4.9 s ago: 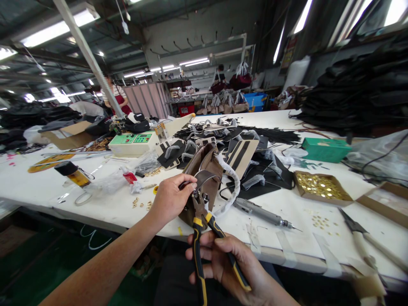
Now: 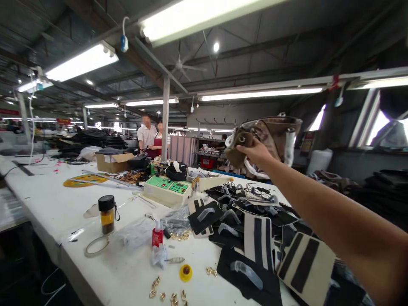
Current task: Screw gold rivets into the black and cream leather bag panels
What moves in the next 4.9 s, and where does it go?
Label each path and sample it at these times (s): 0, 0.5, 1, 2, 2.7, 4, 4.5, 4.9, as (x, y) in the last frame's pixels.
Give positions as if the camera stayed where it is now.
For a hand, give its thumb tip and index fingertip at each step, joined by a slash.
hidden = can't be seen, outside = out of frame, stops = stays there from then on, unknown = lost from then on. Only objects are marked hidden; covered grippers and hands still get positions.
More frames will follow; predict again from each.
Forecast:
brown handbag with wrapped handles: (265, 143) (225, 176) hidden hidden hidden hidden hidden hidden
black and cream leather panel: (249, 276) (249, 276) (249, 276) (249, 276) (250, 292) hidden hidden hidden
gold rivet fitting: hidden hidden hidden hidden hidden (182, 293) (190, 289) (198, 285)

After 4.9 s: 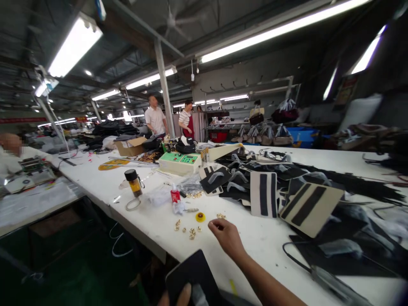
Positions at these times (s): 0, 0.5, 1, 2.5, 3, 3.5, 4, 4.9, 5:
black and cream leather panel: hidden (226, 296) (246, 299) outside (287, 302) (280, 293) (282, 295) (274, 292) (272, 288)
gold rivet fitting: (210, 223) (233, 273) (254, 283) hidden hidden hidden hidden hidden hidden
right hand: (211, 228)/(210, 232) (236, 278)/(233, 278) (258, 291)/(253, 290) outside outside outside/(284, 301) (305, 304)/(288, 297) (292, 285)/(292, 286) (289, 279)/(288, 281)

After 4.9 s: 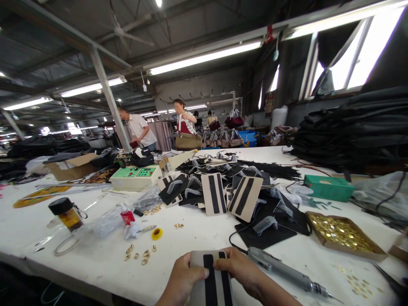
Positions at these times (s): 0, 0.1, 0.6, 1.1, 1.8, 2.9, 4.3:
black and cream leather panel: (212, 281) (210, 277) (207, 273) (213, 276) (213, 277) (209, 266) (217, 284)
right hand: (217, 268)/(218, 269) (215, 264)/(216, 266) (210, 261)/(208, 267) (219, 271)/(218, 268) (217, 269)/(218, 267) (221, 272)/(218, 271) (224, 276)/(218, 269)

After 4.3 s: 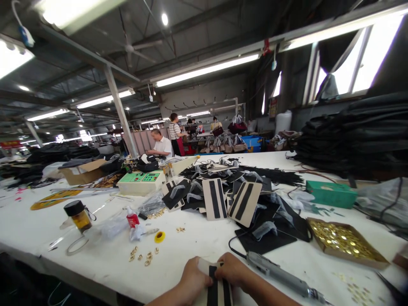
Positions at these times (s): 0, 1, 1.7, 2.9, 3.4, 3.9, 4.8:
black and cream leather panel: (215, 286) (210, 305) outside (207, 288) (206, 292) (205, 296) outside
left hand: (210, 285)/(209, 268) (206, 279)/(202, 256) (208, 278)/(209, 271) (208, 282)/(208, 275) unknown
right hand: (222, 278)/(217, 271) (215, 274)/(214, 277) (212, 271)/(213, 272) (337, 277)/(335, 278) (334, 268)/(339, 279) (321, 260)/(328, 270) (207, 272)/(209, 278)

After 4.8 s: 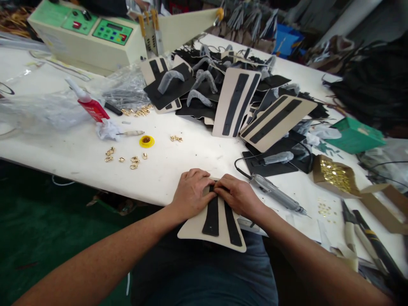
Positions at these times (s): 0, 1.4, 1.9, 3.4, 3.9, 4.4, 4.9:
grey electric screwdriver: (277, 194) (277, 194) (276, 183) (257, 163) (261, 158) (265, 154) (269, 149)
black and cream leather panel: (214, 219) (213, 214) (214, 213) (217, 222) (217, 222) (219, 218) (221, 207)
left hand: (215, 193)/(215, 185) (216, 194)/(216, 186) (215, 194)/(215, 187) (216, 193)/(215, 185) (215, 192)/(213, 187) (216, 194)/(214, 186) (218, 195)/(214, 176)
right hand: (217, 189)/(216, 193) (230, 184)/(230, 185) (280, 194)/(276, 187) (217, 173)/(224, 175) unknown

